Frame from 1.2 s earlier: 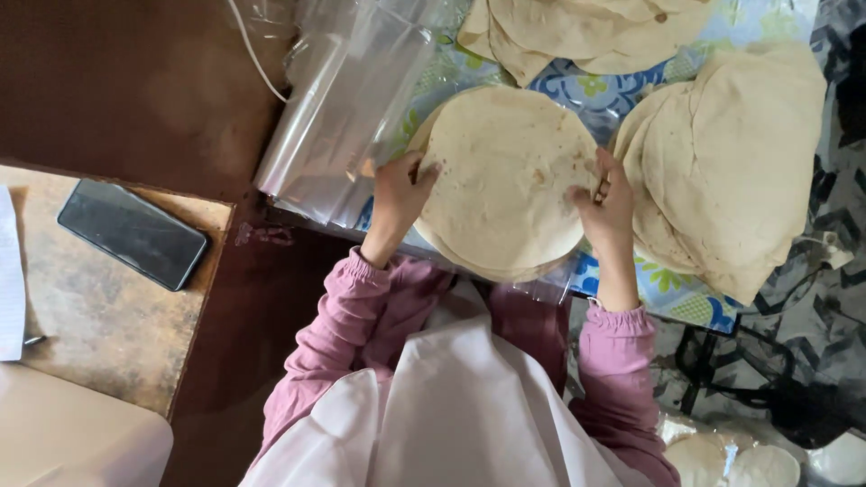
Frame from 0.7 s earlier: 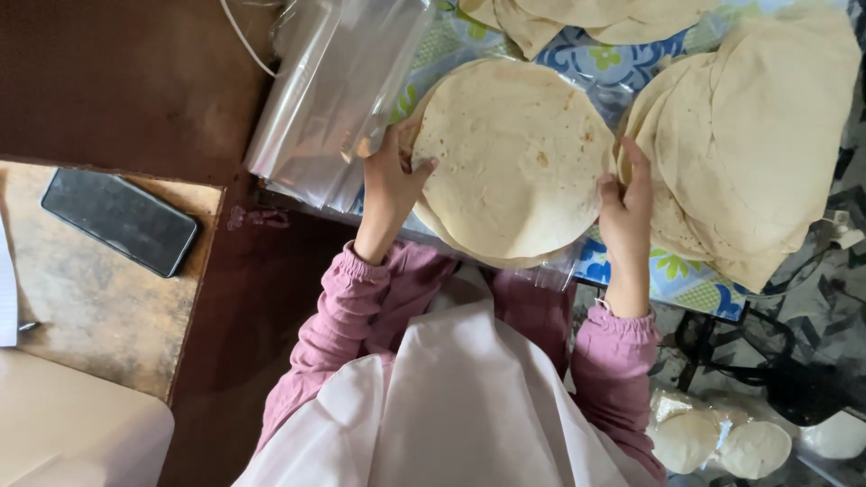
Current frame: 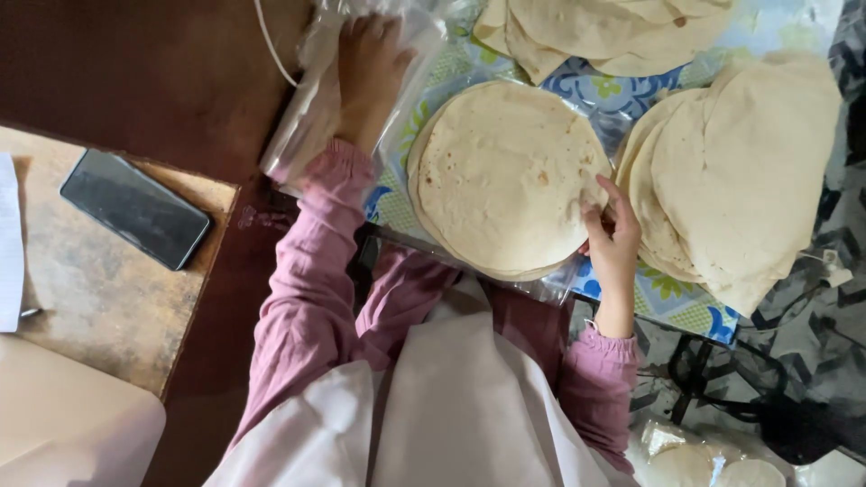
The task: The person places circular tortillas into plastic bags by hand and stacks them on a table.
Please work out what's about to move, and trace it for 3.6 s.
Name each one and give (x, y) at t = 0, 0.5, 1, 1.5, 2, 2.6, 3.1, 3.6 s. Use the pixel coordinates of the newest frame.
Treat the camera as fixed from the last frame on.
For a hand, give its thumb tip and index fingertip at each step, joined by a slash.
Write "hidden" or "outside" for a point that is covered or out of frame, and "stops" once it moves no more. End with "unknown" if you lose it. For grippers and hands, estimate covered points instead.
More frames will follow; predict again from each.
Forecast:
clear plastic bag: (376, 74) (508, 299) (509, 193) (538, 226) (513, 189) (507, 185) stops
left hand: (412, 51)/(396, 15) (488, 286)/(498, 282) (480, 179)/(438, 111) (516, 283)/(512, 164) (442, 156)/(451, 170) (430, 165)/(417, 165) (413, 170)/(400, 157) (429, 213)/(426, 181)
right hand: (586, 205)/(598, 176) (523, 260)/(550, 214) (592, 195)/(588, 187) (552, 243)/(569, 184) (648, 197)/(650, 172) (593, 247)/(592, 222) (588, 251)/(597, 236) (522, 255)/(554, 204)

